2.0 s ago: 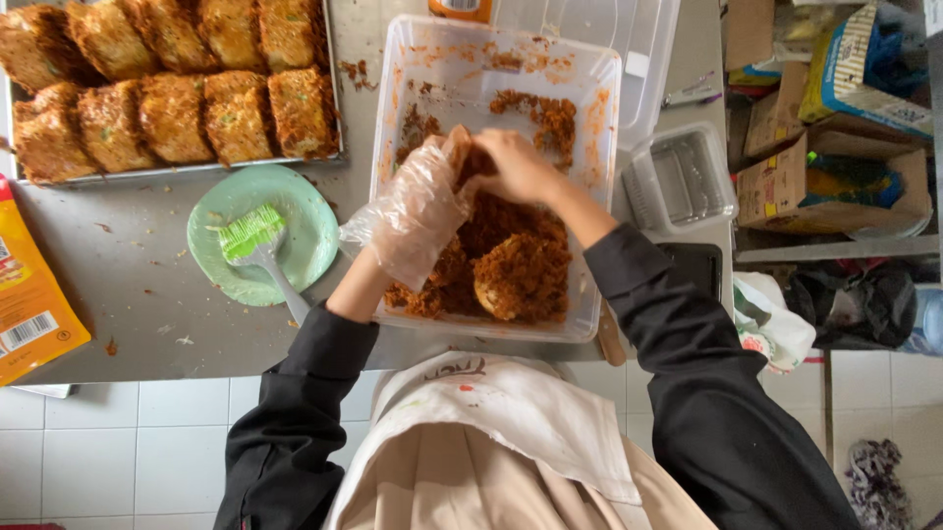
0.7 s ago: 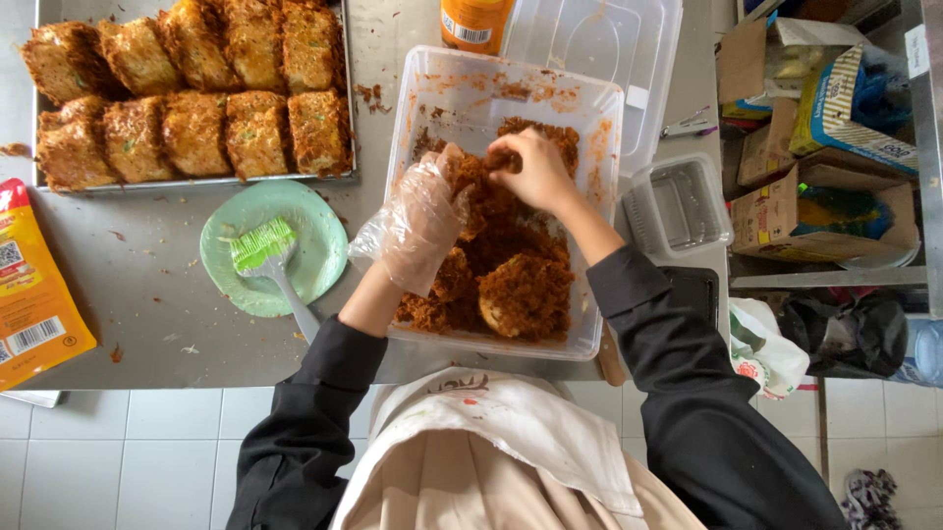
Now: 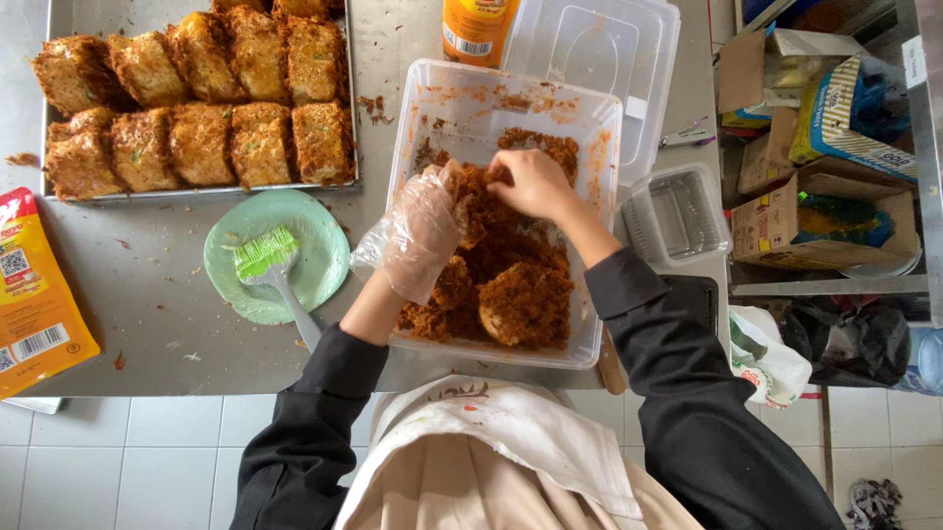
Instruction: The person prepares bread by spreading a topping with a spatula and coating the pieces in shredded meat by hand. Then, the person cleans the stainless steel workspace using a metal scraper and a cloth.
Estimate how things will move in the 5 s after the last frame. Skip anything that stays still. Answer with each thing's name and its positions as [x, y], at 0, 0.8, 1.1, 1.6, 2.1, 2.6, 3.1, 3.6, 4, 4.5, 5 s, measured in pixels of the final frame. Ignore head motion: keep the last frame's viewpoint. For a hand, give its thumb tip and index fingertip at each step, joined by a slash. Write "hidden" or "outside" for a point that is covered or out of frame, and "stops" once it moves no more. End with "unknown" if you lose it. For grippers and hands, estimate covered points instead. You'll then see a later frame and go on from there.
bread roll coated in shredded meat: [464, 200] [465, 199] [462, 201] [474, 200] [486, 191] [482, 185] [495, 185] [513, 157] [495, 160] [465, 152] [497, 159]
left hand: [459, 208]/[455, 179] [455, 208]/[453, 174] [466, 213]/[451, 178] [475, 216]/[462, 174] [470, 207]/[495, 177] [474, 199]/[462, 146] [495, 228]/[510, 160] [503, 147]/[484, 105] [500, 147]/[507, 128] [421, 131]/[441, 128] [471, 125]/[466, 117]
right hand: [489, 190]/[496, 179] [481, 190]/[486, 175] [481, 178]/[481, 169] [505, 167]/[504, 151] [607, 206]/[600, 186] [647, 237]/[638, 218] [647, 242]/[633, 225] [521, 221]/[594, 151] [522, 192]/[594, 93] [500, 238]/[492, 219] [504, 122]/[514, 93]

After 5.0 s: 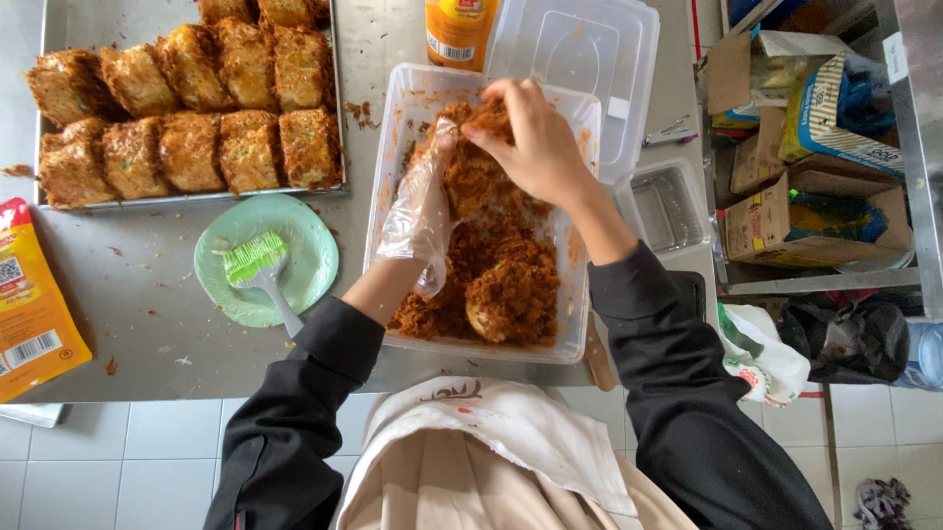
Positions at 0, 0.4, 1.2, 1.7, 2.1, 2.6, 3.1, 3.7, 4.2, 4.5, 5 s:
bread roll coated in shredded meat: [471, 166] [467, 174] [463, 173] [459, 176] [460, 175] [458, 168] [460, 168] [457, 170] stops
left hand: [441, 134]/[443, 127] [452, 147]/[469, 140] [439, 157]/[440, 136] [429, 155]/[427, 138] [434, 158]/[431, 145] [432, 155]/[436, 139] [430, 197]/[428, 152] [420, 180]/[422, 149] [424, 167]/[428, 148] [424, 171]/[426, 145] [430, 154]/[426, 132]
right hand: [479, 131]/[487, 103] [486, 122]/[507, 116] [484, 149]/[494, 142] [474, 163]/[461, 141] [471, 200]/[468, 180] [504, 144]/[495, 136] [495, 220]/[502, 223] [501, 163]/[494, 142] [455, 156]/[457, 132] [462, 186]/[469, 156] [492, 164]/[485, 153]

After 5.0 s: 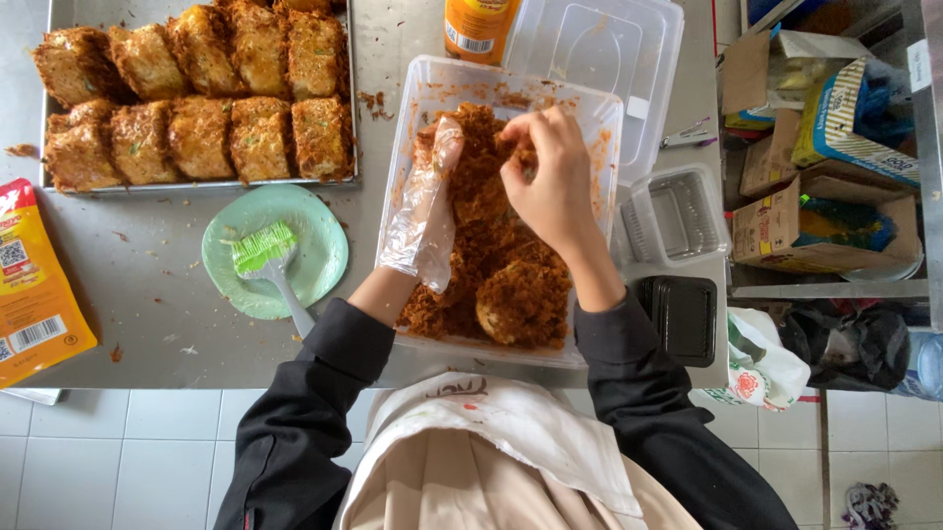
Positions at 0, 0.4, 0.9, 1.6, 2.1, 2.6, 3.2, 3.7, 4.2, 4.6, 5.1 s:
bread roll coated in shredded meat: [471, 162] [475, 162] [473, 162] [526, 147] [468, 168] [458, 157] [470, 147] [453, 142] [464, 148] [452, 142] [447, 135]
left hand: [453, 145]/[446, 121] [458, 155]/[443, 126] [446, 148]/[441, 124] [488, 155]/[487, 114] [454, 130]/[461, 130] [400, 128]/[415, 110] [454, 138]/[468, 127] [466, 143]/[467, 122] [425, 138]/[464, 130] [434, 138]/[448, 122] [399, 138]/[418, 134]
right hand: [514, 157]/[508, 146] [539, 160]/[524, 135] [484, 199]/[511, 130] [574, 155]/[554, 129] [506, 169]/[513, 149] [501, 234]/[490, 231] [490, 176]/[498, 123] [502, 166]/[515, 148] [458, 150]/[468, 135] [532, 137]/[529, 128] [500, 218]/[492, 220]

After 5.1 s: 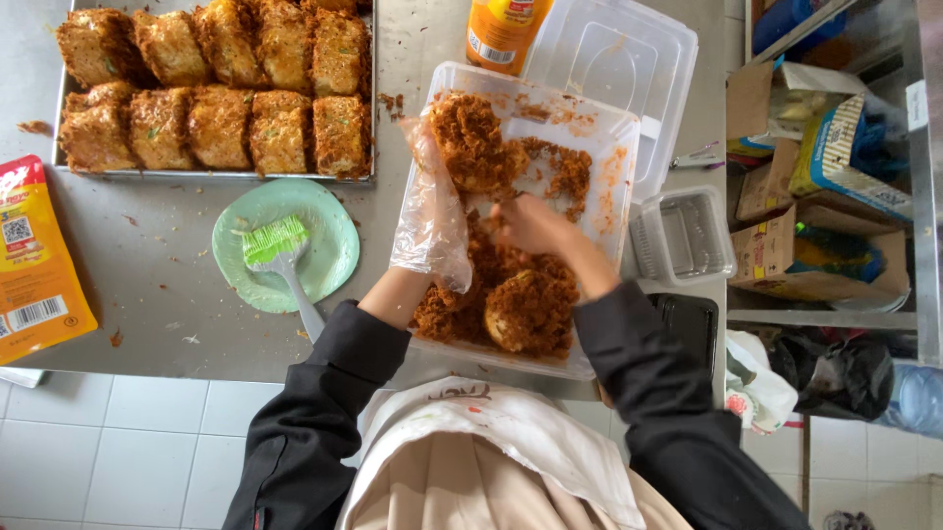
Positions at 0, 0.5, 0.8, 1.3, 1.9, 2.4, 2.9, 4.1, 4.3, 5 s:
bread roll coated in shredded meat: [471, 143] [474, 145] [470, 147] [468, 151] [474, 146] [403, 85] outside hidden hidden hidden
bread roll coated in shredded meat: [526, 311] [526, 311] [526, 311] [526, 311] [526, 311] [526, 311] [526, 311] [526, 311] [526, 311] [504, 307]
left hand: [427, 142]/[441, 140] [435, 147]/[469, 138] [444, 142]/[488, 153] [479, 163]/[489, 135] [496, 163]/[486, 133] [377, 63]/[397, 33] outside [439, 283]/[443, 263] [438, 250]/[444, 238] [491, 304]/[489, 273]
right hand: [511, 228]/[502, 230] [475, 162]/[481, 138] [482, 174]/[477, 162] [528, 167]/[527, 146] [514, 181]/[533, 158] [557, 252]/[561, 212] [567, 297]/[571, 267] [502, 251]/[490, 238] [494, 314]/[486, 280] [506, 292]/[508, 266]

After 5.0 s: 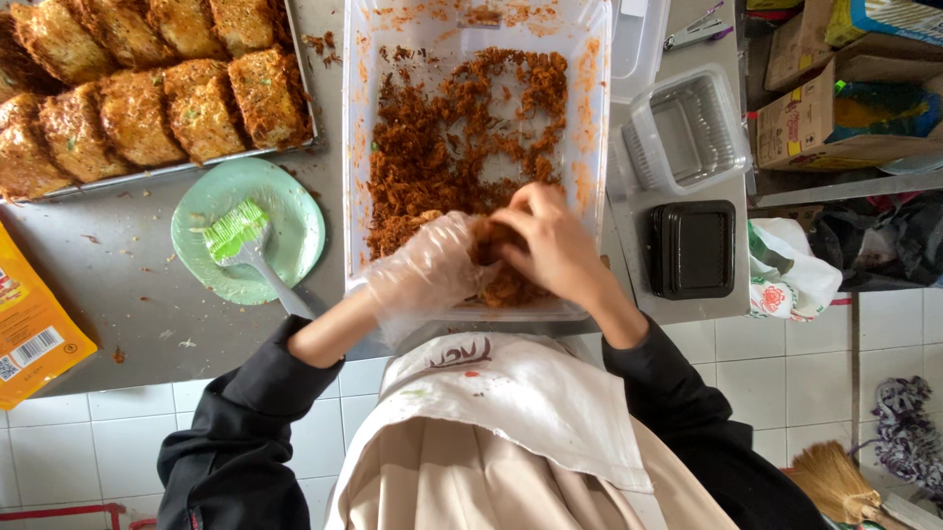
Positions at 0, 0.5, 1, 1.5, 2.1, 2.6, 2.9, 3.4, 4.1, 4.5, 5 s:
bread roll coated in shredded meat: [504, 262] [499, 256] [498, 254] [510, 248] [509, 254] [476, 170] [483, 173] [433, 172] [444, 165] [452, 160] [435, 153]
left hand: [489, 261]/[481, 227] [451, 241]/[463, 209] [467, 243]/[476, 216] [495, 257]/[499, 224] [515, 289]/[530, 192] [472, 191]/[471, 136] [461, 198]/[448, 124] [390, 148]/[430, 136] [399, 128]/[437, 124] [427, 140]/[448, 119] [422, 157]/[419, 120]
right hand: [505, 242]/[501, 214] [518, 264]/[513, 245] [504, 241]/[506, 222] [545, 211]/[541, 197] [578, 217]/[575, 202] [517, 257]/[595, 164] [511, 238]/[652, 156] [496, 229]/[492, 177] [510, 138]/[508, 118] [464, 135]/[464, 119] [471, 166]/[478, 141]

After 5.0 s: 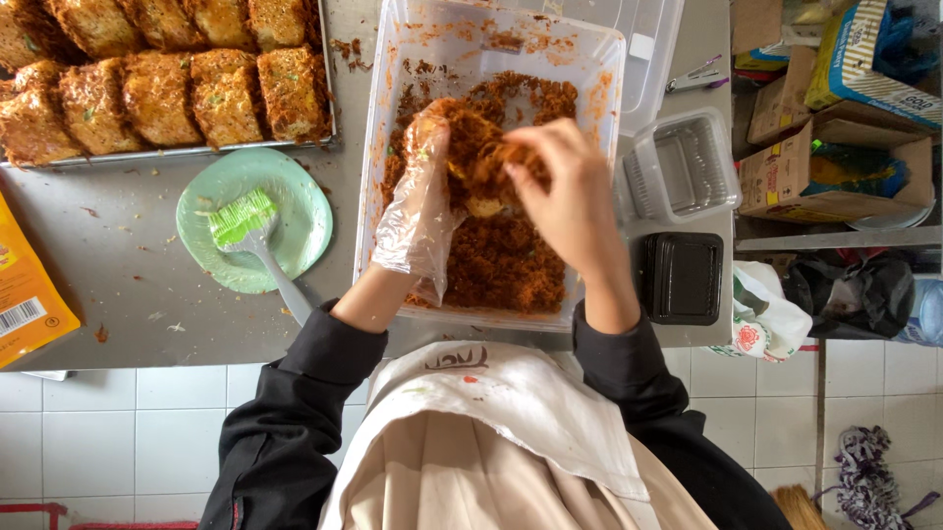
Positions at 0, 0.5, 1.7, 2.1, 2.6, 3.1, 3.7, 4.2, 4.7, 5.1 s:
bread roll coated in shredded meat: [463, 158] [464, 159] [465, 157] [472, 163] [473, 166] [480, 173] [468, 169] [454, 164] [455, 165] [469, 170]
left hand: [450, 159]/[447, 126] [449, 162]/[446, 130] [445, 140]/[449, 116] [446, 152]/[461, 135] [470, 166]/[456, 116] [489, 174]/[478, 130] [434, 167]/[436, 136] [422, 164]/[431, 134] [422, 165]/[433, 142] [446, 172]/[451, 137]
right hand: [499, 172]/[508, 150] [484, 197]/[492, 172] [488, 175]/[501, 146] [508, 156]/[505, 130] [501, 190]/[517, 176] [528, 143]/[518, 126] [512, 255]/[497, 247] [490, 211]/[499, 188] [484, 204]/[483, 187] [501, 163]/[489, 146]

